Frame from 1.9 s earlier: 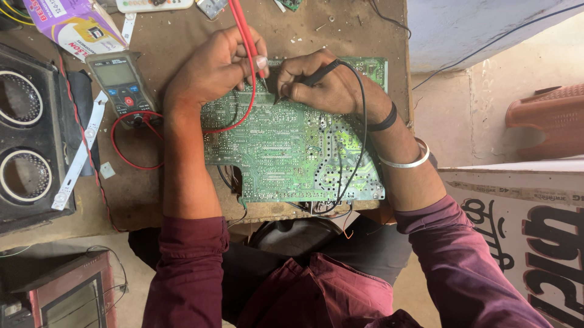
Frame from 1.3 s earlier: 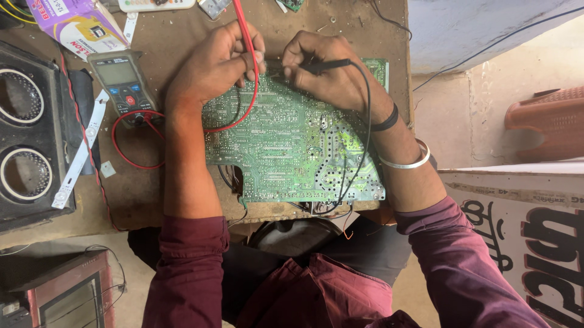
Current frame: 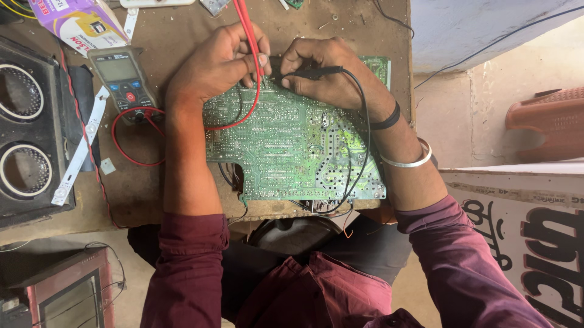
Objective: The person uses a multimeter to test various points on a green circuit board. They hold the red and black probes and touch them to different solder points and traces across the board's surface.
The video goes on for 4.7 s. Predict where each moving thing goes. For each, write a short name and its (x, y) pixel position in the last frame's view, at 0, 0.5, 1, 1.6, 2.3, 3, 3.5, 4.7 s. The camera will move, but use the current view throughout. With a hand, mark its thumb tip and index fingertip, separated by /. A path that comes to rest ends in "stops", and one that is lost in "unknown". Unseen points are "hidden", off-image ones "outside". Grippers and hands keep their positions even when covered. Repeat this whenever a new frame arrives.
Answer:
red multimeter probe: (251, 36) (250, 36) (246, 34) (215, 46) (224, 17) (244, 10) (251, 10) outside
black multimeter probe: (312, 73) (312, 73) (312, 79) (292, 87) (321, 62) (328, 60) (330, 57) (345, 34)
left hand: (263, 60)/(266, 54) (266, 60)/(266, 55) (263, 54)/(262, 48) (231, 68)/(232, 61) (238, 40)/(241, 32) (259, 41)/(261, 34) (264, 48)/(270, 35) (271, 15)/(271, 7)
right hand: (286, 85)/(288, 74) (285, 85)/(287, 75) (285, 90)/(287, 80) (277, 105)/(274, 95) (304, 82)/(305, 71) (309, 78)/(305, 65) (315, 75)/(311, 63) (324, 40)/(324, 34)

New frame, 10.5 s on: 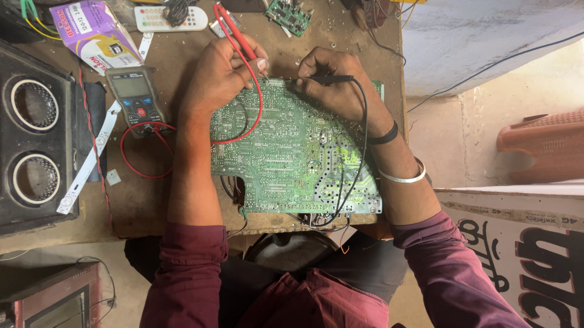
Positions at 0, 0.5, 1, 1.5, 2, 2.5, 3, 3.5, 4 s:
black multimeter probe: (325, 79) (324, 80) (327, 80) (327, 81) (327, 81) (328, 80) (336, 75) (343, 71) (343, 71)
right hand: (301, 84)/(306, 76) (300, 84)/(308, 76) (308, 83)/(308, 76) (308, 85)/(309, 80) (308, 85)/(308, 79) (311, 84)/(309, 77) (315, 78)/(315, 72) stops

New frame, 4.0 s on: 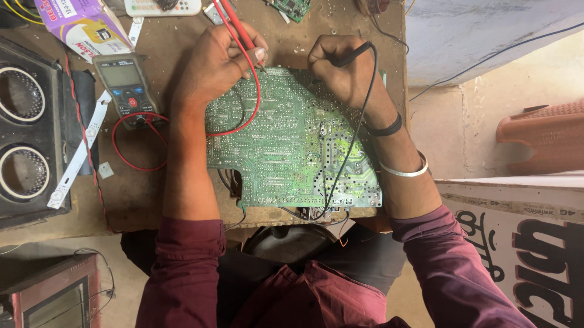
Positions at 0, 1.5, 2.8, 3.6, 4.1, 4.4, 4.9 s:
black multimeter probe: (344, 59) (341, 61) (334, 70) (331, 70) (333, 70) (334, 69) (323, 56)
right hand: (319, 64)/(315, 63) (317, 70)/(312, 68) (310, 77)/(306, 71) (308, 79)/(305, 73) (309, 78)/(306, 73) (311, 77)/(307, 72) (287, 61)/(280, 68)

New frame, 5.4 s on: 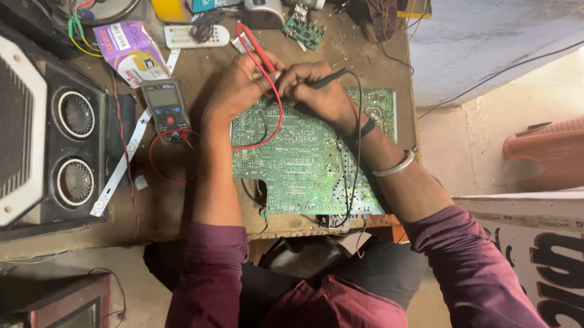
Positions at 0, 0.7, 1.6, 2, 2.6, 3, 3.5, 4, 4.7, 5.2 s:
black multimeter probe: (320, 83) (296, 107) (296, 108) (303, 101) stops
right hand: (290, 96)/(280, 97) (273, 119)/(274, 109) (268, 118)/(273, 114) (280, 107)/(275, 102) (277, 111)/(277, 109) stops

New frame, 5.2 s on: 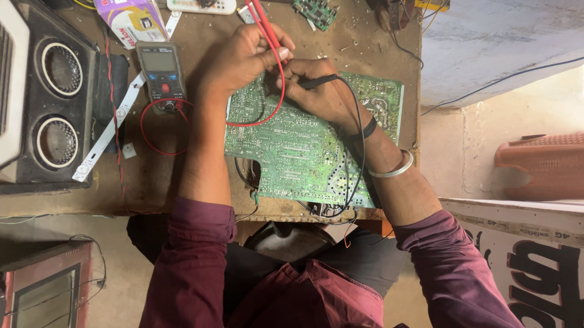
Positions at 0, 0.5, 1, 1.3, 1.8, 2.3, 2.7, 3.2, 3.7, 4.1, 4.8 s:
red multimeter probe: (269, 31) (227, 15) (233, 18) (229, 21) (231, 30) (233, 13) (240, 13) (191, 56) hidden hidden outside
black multimeter probe: (310, 84) (312, 82) (312, 81) (313, 82) (313, 80) (310, 80) (310, 81) (267, 97) (245, 89) (304, 74) (305, 77)
left hand: (288, 54)/(289, 47) (238, 23)/(242, 17) (249, 27)/(252, 21) (243, 28)/(245, 25) (240, 27)/(241, 27) (248, 29)/(249, 24) (253, 24)/(256, 21) (193, 57)/(197, 53) (203, 63)/(209, 68) (236, 22)/(242, 35) (246, 22)/(247, 16)
right hand: (278, 85)/(285, 86) (283, 83)/(285, 82) (282, 83)/(284, 82) (282, 82)/(285, 82) (283, 80)/(285, 82) (285, 82)/(281, 82) (286, 84)/(284, 83) (250, 113)/(244, 111) (228, 105)/(231, 104) (277, 90)/(277, 90) (281, 92)/(279, 86)

